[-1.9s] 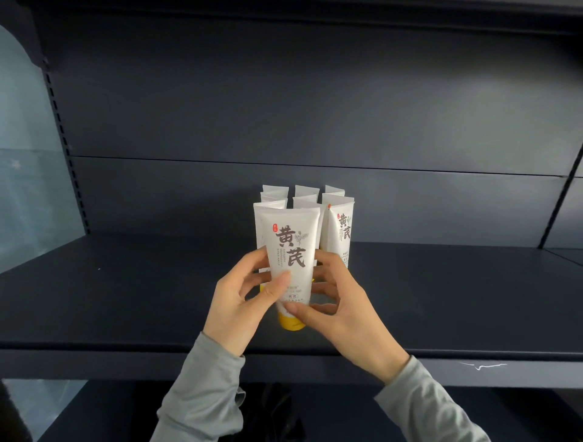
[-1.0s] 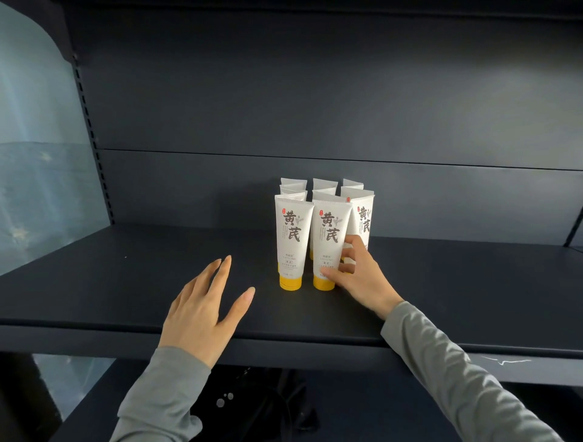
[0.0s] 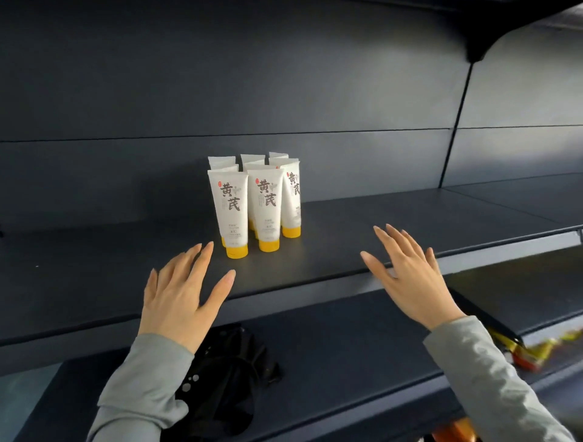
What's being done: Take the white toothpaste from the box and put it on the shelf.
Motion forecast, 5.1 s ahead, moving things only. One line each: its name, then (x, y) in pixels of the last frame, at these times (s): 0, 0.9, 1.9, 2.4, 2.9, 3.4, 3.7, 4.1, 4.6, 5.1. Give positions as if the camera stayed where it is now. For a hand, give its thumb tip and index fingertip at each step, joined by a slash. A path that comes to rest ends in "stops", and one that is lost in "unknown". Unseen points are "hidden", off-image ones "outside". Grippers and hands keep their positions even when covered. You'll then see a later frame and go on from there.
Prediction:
left hand: (234, 269)/(210, 238) (444, 310)/(407, 283) (485, 375)/(466, 357) (521, 417)/(501, 399) (522, 439)/(505, 422) outside/(504, 434) outside outside/(506, 441) outside outside
right hand: (365, 256)/(376, 223) outside outside outside outside outside outside outside outside outside

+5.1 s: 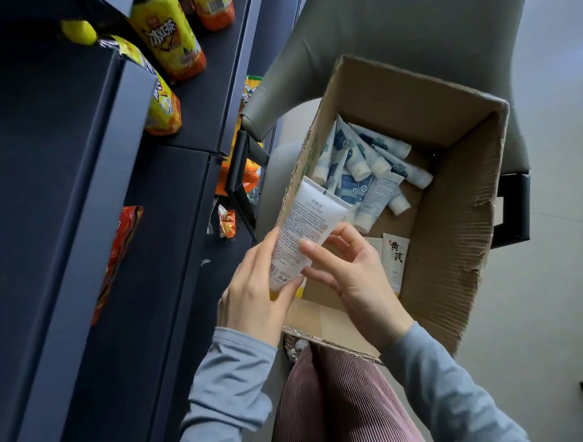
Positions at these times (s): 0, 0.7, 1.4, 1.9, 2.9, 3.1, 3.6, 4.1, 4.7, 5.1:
white tube with yellow cap: (301, 235) (238, 232) (213, 234) (215, 259) hidden hidden hidden hidden hidden hidden
white tube with yellow cap: (301, 266) (301, 266) (291, 255) (331, 259) hidden hidden hidden hidden hidden hidden
left hand: (301, 278)/(279, 226) (258, 259)/(250, 222) (224, 258)/(228, 226) (227, 280)/(230, 236) unknown
right hand: (307, 245)/(306, 233) (303, 258)/(327, 252) (286, 257)/(298, 248) (328, 258)/(335, 244) unknown

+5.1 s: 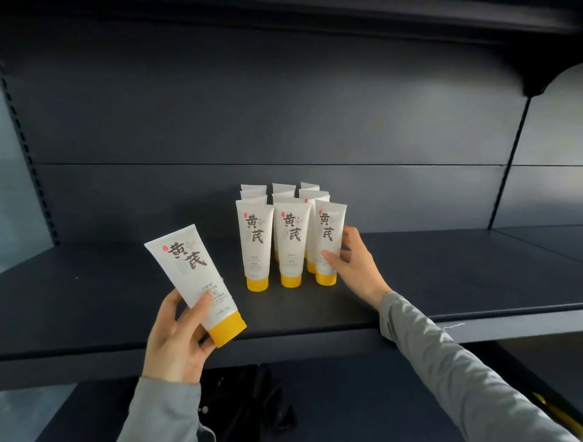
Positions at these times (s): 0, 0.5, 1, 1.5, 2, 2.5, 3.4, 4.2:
white tube with yellow cap: (197, 285) (203, 292) (243, 279) (254, 280) (263, 267) (250, 263) (263, 262) hidden
left hand: (206, 295)/(206, 277) (213, 308)/(211, 279) (261, 300)/(251, 268) (266, 306)/(249, 269) (222, 287)/(217, 256) (192, 344)/(170, 340) (270, 373)/(247, 330) outside/(503, 405)
right hand: (323, 249)/(332, 227) (327, 250)/(334, 234) (305, 292)/(300, 265) (272, 323)/(276, 280) (260, 305)/(269, 269) (247, 294)/(260, 264) (492, 383)/(485, 337) outside

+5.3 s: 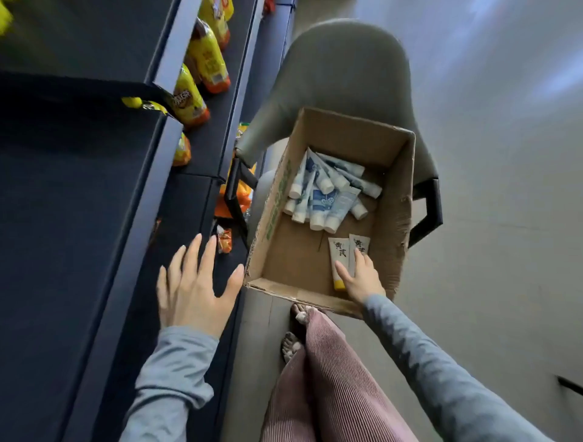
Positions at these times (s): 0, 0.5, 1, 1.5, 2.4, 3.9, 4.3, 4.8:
white tube with yellow cap: (339, 262) (339, 262) (336, 261) (320, 268) (289, 227) (259, 229) (230, 228) (127, 178)
white tube with yellow cap: (359, 252) (359, 252) (359, 252) (359, 252) (359, 252) (332, 266) (324, 241) (308, 169)
left hand: (242, 269)/(213, 236) (277, 248)/(256, 223) (279, 240)/(259, 220) (291, 236)/(272, 218) (300, 228)/(297, 222) (271, 226)/(268, 220) (234, 232)/(236, 221) (88, 210)/(89, 181)
right hand: (335, 261)/(355, 248) (329, 272)/(342, 261) (327, 272)/(346, 259) (312, 279)/(318, 273) (297, 252)/(305, 224) (328, 282)/(342, 270) (313, 263)/(325, 241) (302, 188)/(292, 162)

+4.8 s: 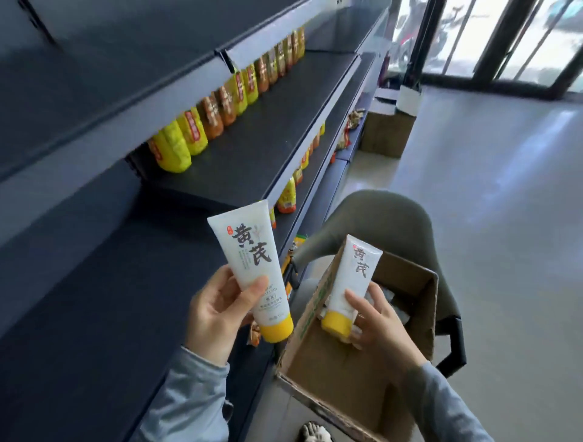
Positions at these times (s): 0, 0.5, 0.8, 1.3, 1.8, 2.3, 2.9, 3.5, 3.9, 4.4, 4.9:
white tube with yellow cap: (256, 271) (45, 241) hidden hidden hidden hidden hidden hidden hidden hidden hidden
white tube with yellow cap: (351, 286) (314, 207) (145, 153) hidden hidden hidden hidden hidden hidden hidden hidden
left hand: (261, 285)/(260, 273) (23, 295)/(41, 229) unknown
right hand: (346, 296)/(341, 279) (305, 230)/(304, 195) (191, 189)/(206, 150) unknown

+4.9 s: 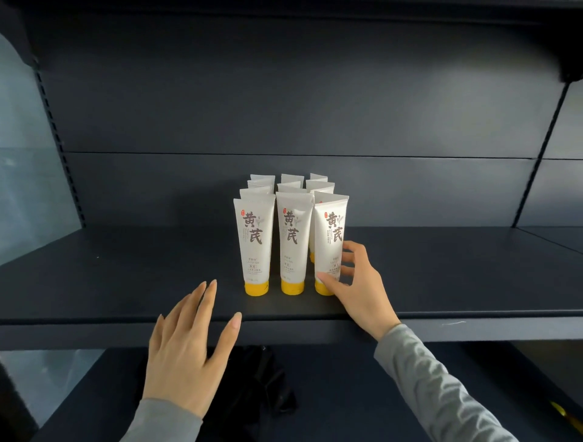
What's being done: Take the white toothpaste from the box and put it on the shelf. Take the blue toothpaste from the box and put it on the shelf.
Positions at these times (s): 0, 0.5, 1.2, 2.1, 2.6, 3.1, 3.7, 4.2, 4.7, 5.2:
left hand: (235, 321)/(215, 279) (292, 320)/(272, 277) outside/(500, 381) outside outside outside outside outside outside outside
right hand: (318, 272)/(334, 241) (441, 309)/(454, 279) outside outside outside outside outside outside outside outside

